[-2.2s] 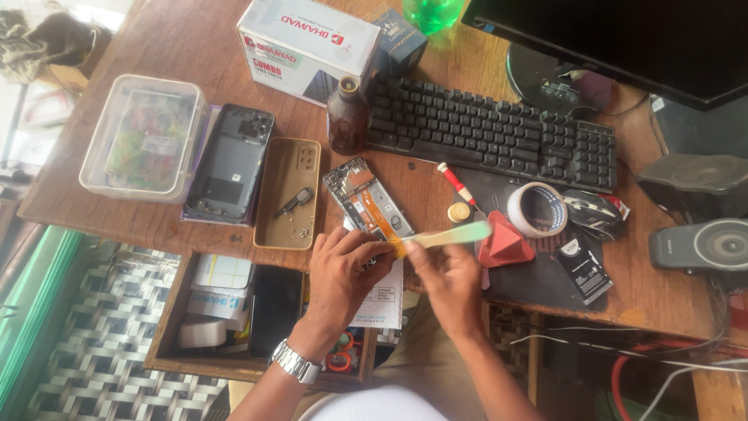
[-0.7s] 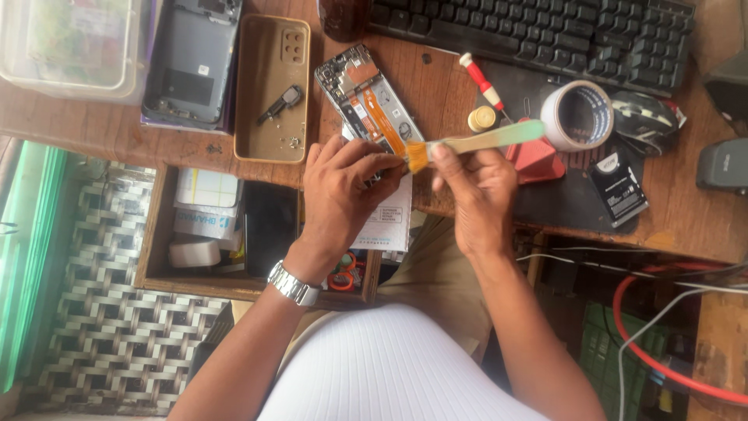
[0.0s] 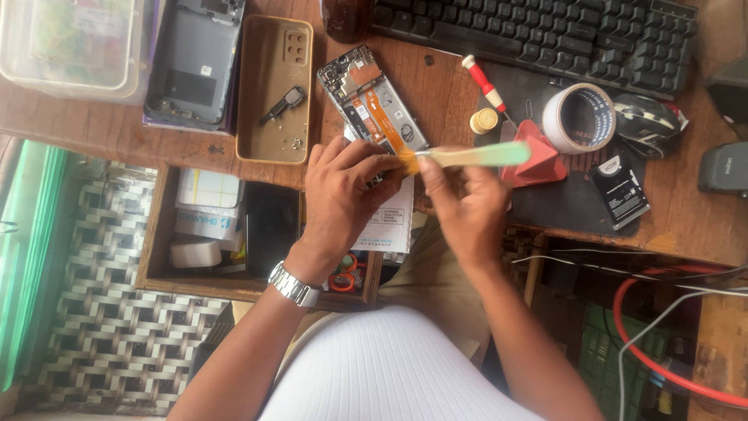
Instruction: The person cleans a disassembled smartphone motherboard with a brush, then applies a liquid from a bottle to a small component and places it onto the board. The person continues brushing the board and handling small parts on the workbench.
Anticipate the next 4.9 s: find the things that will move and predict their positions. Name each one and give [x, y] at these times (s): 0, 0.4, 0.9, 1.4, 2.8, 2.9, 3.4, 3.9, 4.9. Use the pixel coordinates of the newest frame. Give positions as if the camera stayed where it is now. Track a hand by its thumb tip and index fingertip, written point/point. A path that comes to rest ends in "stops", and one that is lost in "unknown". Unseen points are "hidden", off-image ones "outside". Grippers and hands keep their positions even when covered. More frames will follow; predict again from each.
brush with green-tipped handle: [465, 157] [486, 147] [457, 170] [557, 122] [492, 138] [464, 146] [493, 154] [495, 159] [496, 180]
disassembled smartphone with orange cable: [369, 109] [371, 108] [371, 108] [375, 109] [382, 111] stops
small green circuit board: [386, 174] [392, 173] [387, 175] [409, 164] [412, 169] [408, 170] [413, 168] [408, 175] [416, 169]
left hand: [398, 181]/[398, 165] [398, 179]/[400, 163] [398, 179]/[398, 164] [396, 176]/[397, 163] [401, 185]/[401, 170] [402, 185]/[402, 171] [402, 192]/[406, 173] [413, 192]/[407, 168] [412, 194]/[408, 176]
right hand: [428, 162]/[433, 155] [442, 153]/[444, 145] [420, 166]/[429, 157] [505, 128]/[516, 112] [458, 155]/[461, 150] [445, 157]/[452, 156] [461, 159]/[462, 153] [462, 163]/[462, 156] [457, 173]/[461, 168]

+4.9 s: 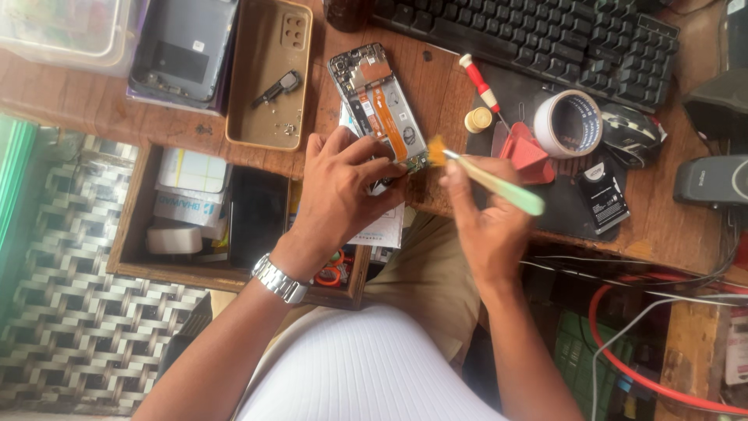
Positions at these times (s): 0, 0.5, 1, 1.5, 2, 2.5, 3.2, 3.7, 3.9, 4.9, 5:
brush with green-tipped handle: [486, 179] [491, 174] [494, 127] stops
disassembled smartphone with orange cable: [378, 110] [389, 109] [366, 109] [360, 106] stops
small green circuit board: [407, 166] [410, 167] [396, 163] [385, 165] [385, 165] [387, 165] stops
left hand: [402, 191]/[399, 173] [401, 191]/[399, 176] [388, 180]/[383, 131] [370, 176]/[370, 125] [373, 176]/[374, 133] [377, 160]/[375, 154] [376, 158]/[374, 152] [377, 161]/[374, 152] [376, 161]/[374, 154] [376, 154]/[375, 148] [376, 154]/[374, 148]
right hand: [448, 171]/[452, 167] [459, 172]/[464, 173] [477, 145]/[525, 100] [401, 171]/[395, 152] [410, 161]/[401, 154] [407, 170]/[402, 159] [405, 178]/[395, 161] [405, 177]/[396, 166] [411, 181]/[395, 168] [417, 198]/[392, 167] [415, 199]/[391, 169]

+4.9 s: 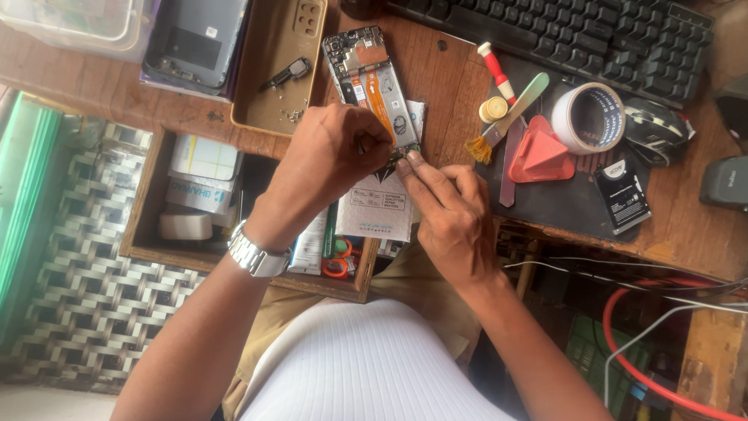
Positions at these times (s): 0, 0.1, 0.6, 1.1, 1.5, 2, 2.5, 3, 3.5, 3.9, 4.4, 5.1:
disassembled smartphone with orange cable: [370, 94] [370, 94] [369, 92] [370, 94] [371, 96] [371, 97] [373, 96] [373, 97] [376, 100] [395, 124] [424, 140] [416, 108]
small green circuit board: [400, 152] [399, 152] [398, 151] [401, 151] [406, 151] [395, 154] [402, 151] [400, 153] [398, 152] [404, 173] [447, 172] [425, 155]
white printed packet: [378, 191] [378, 191] [378, 191] [378, 191] [378, 191] [378, 191] [378, 191] [378, 191] [378, 191] [378, 191] [378, 191] [382, 116]
left hand: [387, 146]/[387, 140] [388, 146]/[386, 140] [386, 146]/[381, 136] [379, 155]/[380, 139] [363, 162]/[363, 140] [369, 147]/[351, 114] [369, 148]/[347, 109] [375, 139]/[344, 104] [364, 136]/[346, 116] [370, 143]/[366, 129] [383, 273]/[398, 182] [419, 192]/[405, 120]
right hand: [428, 193]/[403, 160] [426, 193]/[402, 162] [421, 192]/[400, 162] [417, 184]/[397, 153] [408, 176]/[392, 150] [403, 169]/[399, 146] [400, 175]/[396, 152] [415, 169]/[416, 141] [415, 161]/[417, 134] [422, 179]/[428, 160] [463, 170]/[471, 165] [450, 149]/[447, 146]

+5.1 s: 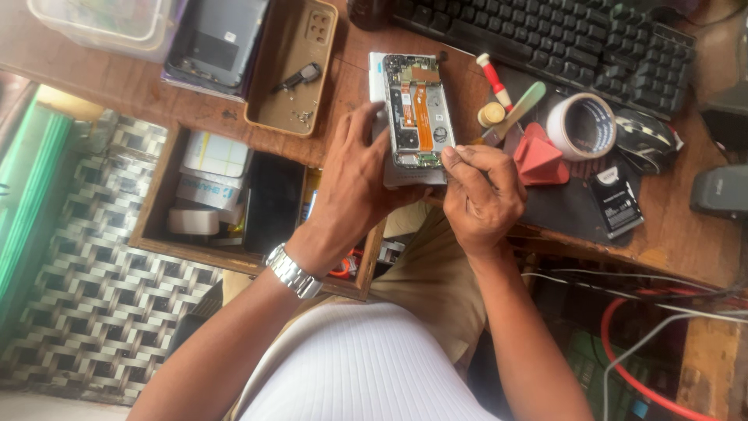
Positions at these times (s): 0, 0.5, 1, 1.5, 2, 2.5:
small green circuit board: [427, 159] [409, 165] [409, 164] hidden hidden hidden
white printed packet: [386, 119] [403, 122] stops
small black speaker module: [299, 77] [299, 77] [358, 113] [415, 148] [408, 165] [405, 165]
left hand: [420, 196]/[408, 126] [303, 78]/[307, 51] [299, 53]/[299, 48] [401, 150]/[399, 120] [383, 184]/[380, 131] [383, 185]/[386, 147]
right hand: [450, 154]/[447, 151] [434, 170]/[423, 158] [429, 180]/[429, 154] [422, 184]/[432, 148] [434, 178]/[437, 159] [428, 175]/[430, 154]

